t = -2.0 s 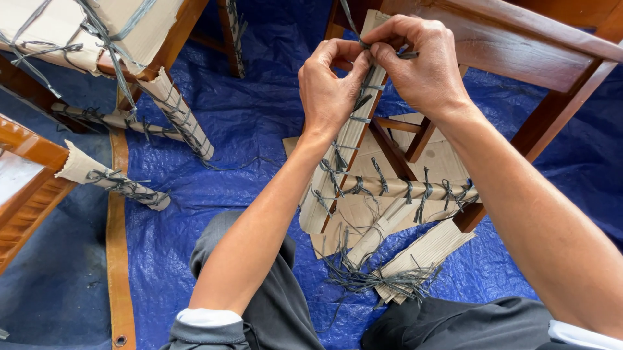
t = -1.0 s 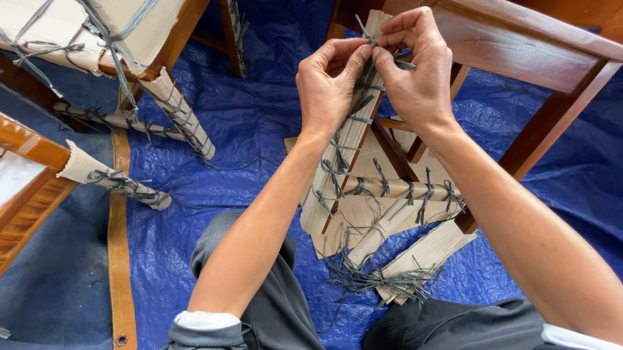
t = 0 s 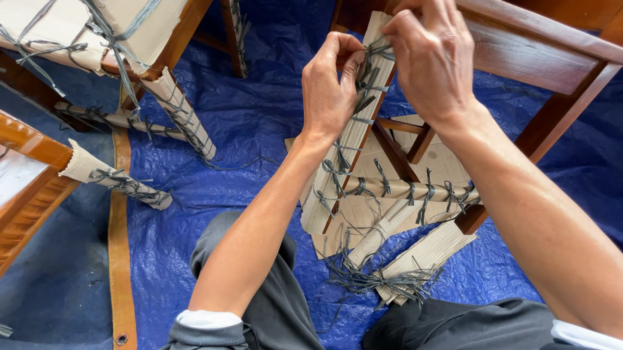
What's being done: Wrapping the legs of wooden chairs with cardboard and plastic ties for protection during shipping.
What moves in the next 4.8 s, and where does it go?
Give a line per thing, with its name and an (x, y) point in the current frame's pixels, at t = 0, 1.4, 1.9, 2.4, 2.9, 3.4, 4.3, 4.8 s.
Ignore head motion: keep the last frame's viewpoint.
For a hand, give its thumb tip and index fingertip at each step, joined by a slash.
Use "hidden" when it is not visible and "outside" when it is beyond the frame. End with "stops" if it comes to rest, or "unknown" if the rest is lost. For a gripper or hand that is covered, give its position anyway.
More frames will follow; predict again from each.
wide corrugated cardboard strip: (426, 257) (426, 257) (426, 257) (426, 257) (426, 257) (426, 257) (419, 247) (405, 239)
bundle of grey plastic ties: (380, 279) (380, 279) (380, 279) (380, 279) (380, 279) (393, 277) (441, 293) (436, 264)
grey plastic tie: (371, 50) (499, 67) hidden hidden hidden hidden hidden hidden
left hand: (362, 51)/(358, 48) (533, 336)/(541, 333) (508, 328)/(506, 323) (408, 264)/(404, 258) (405, 281)/(404, 273) (395, 266)/(393, 260) (425, 282)/(423, 277) (425, 284)/(421, 284)
right hand: (396, 34)/(397, 37) outside outside/(621, 224) (600, 235)/(603, 232) (575, 260)/(572, 258) (594, 258)/(591, 257) (461, 248)/(457, 252) (444, 248)/(428, 253)

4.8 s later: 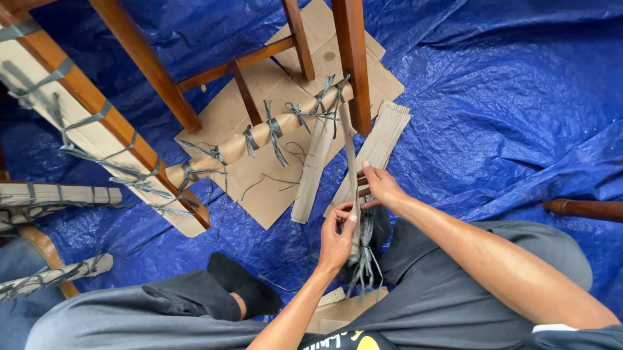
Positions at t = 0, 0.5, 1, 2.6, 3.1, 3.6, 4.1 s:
wide corrugated cardboard strip: (350, 165) (378, 161) (457, 55) (426, 12) (432, 55) (379, 52) (332, 38)
ribbed cardboard strip: hidden (343, 211) (334, 222) (334, 222) (324, 202) (318, 176) (339, 161)
left hand: (354, 217)/(351, 218) (333, 232)/(330, 234) (341, 246)/(315, 230) unknown
right hand: (361, 166)/(358, 176) (382, 175)/(385, 168) (473, 69)/(474, 64) outside outside/(424, 8) (397, 39)/(403, 34) (352, 52)/(356, 53)

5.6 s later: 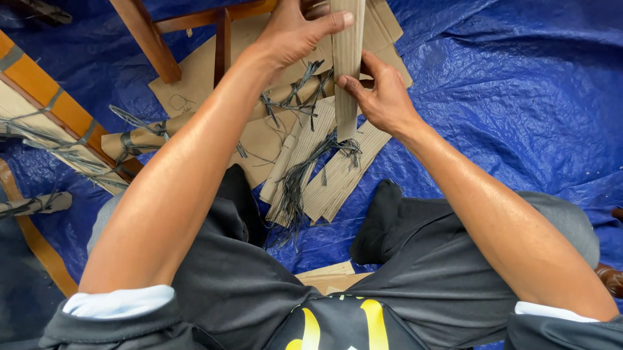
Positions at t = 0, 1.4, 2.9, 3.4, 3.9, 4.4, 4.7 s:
wide corrugated cardboard strip: (348, 53) (348, 54) (350, 35) (352, 21) (345, 24) (343, 31) (342, 30)
bundle of grey plastic ties: (307, 173) (457, 116) (411, 175) stops
grey plastic tie: hidden hidden (389, 11) outside (370, 41) (320, 37) (322, 47)
left hand: (348, 19)/outside (349, 24)/outside (349, 5)/(343, 23) (359, 34)/(334, 34) (354, 26)/(328, 21) (339, 19)/(322, 19) (309, 60)/(332, 25)
right hand: (336, 77)/(345, 54) (460, 115)/(447, 117) (426, 54)/(424, 42) outside (376, 39)/(380, 40) (331, 81)/(348, 86) (329, 83)/(339, 81)

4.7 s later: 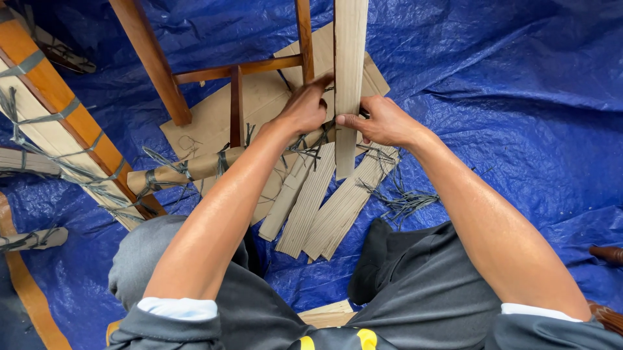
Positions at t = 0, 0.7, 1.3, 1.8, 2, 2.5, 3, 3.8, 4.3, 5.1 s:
grey plastic tie: (329, 89) (329, 107) hidden hidden hidden hidden (351, 126) (347, 121) (349, 120) (352, 104)
left hand: (317, 100)/(337, 72) (324, 111)/(337, 101) (316, 116)/(315, 116) (331, 144)/(325, 136) (335, 147)/(331, 140) (337, 144)/(333, 142) (338, 142)/(337, 140) (339, 144)/(334, 144) (361, 121)/(352, 119) (332, 122)/(331, 120)
right hand: (336, 121)/(343, 119) (336, 122)/(342, 119) (336, 114)/(360, 105) (341, 112)/(357, 109) (343, 99)/(361, 102) (345, 104)/(362, 108) (364, 122)/(359, 118) (354, 119)/(349, 112) (351, 125)/(348, 116) (346, 110)/(343, 112)

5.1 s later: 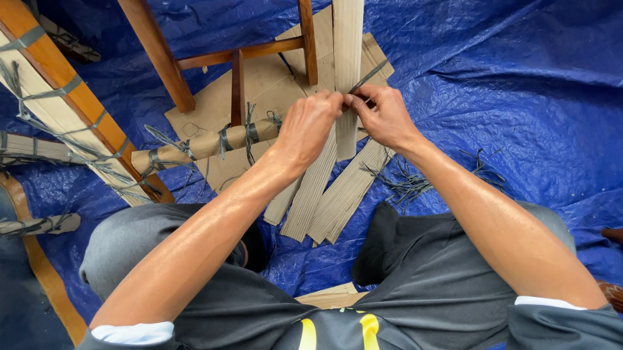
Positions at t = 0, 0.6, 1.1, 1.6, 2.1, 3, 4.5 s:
grey plastic tie: (352, 91) (346, 99) (345, 105) (342, 98) (345, 99) (354, 99) (352, 97)
left hand: (333, 110)/(331, 109) (337, 104)/(340, 96) (342, 91)/(332, 107) (338, 95)/(340, 101) (326, 97)/(327, 102) (340, 98)/(333, 98) (345, 100)/(334, 101)
right hand: (347, 98)/(344, 100) (346, 107)/(349, 108) (352, 110)/(349, 102) (349, 108)/(354, 104) (361, 93)/(365, 101) (369, 89)/(369, 98) (354, 87)/(356, 91)

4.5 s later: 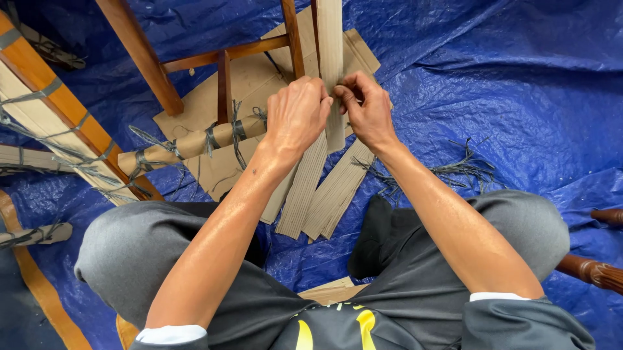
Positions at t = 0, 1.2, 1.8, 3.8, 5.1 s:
bundle of grey plastic ties: (443, 171) (443, 171) (443, 171) (412, 176) (427, 132)
left hand: (329, 99)/(319, 101) (330, 97)/(326, 90) (331, 88)/(335, 81) (386, 317)/(411, 313) (316, 146)/(318, 145)
right hand: (338, 85)/(340, 89) (336, 99)/(335, 89) (342, 90)/(347, 88) (413, 172)/(411, 169) (438, 134)/(445, 152)

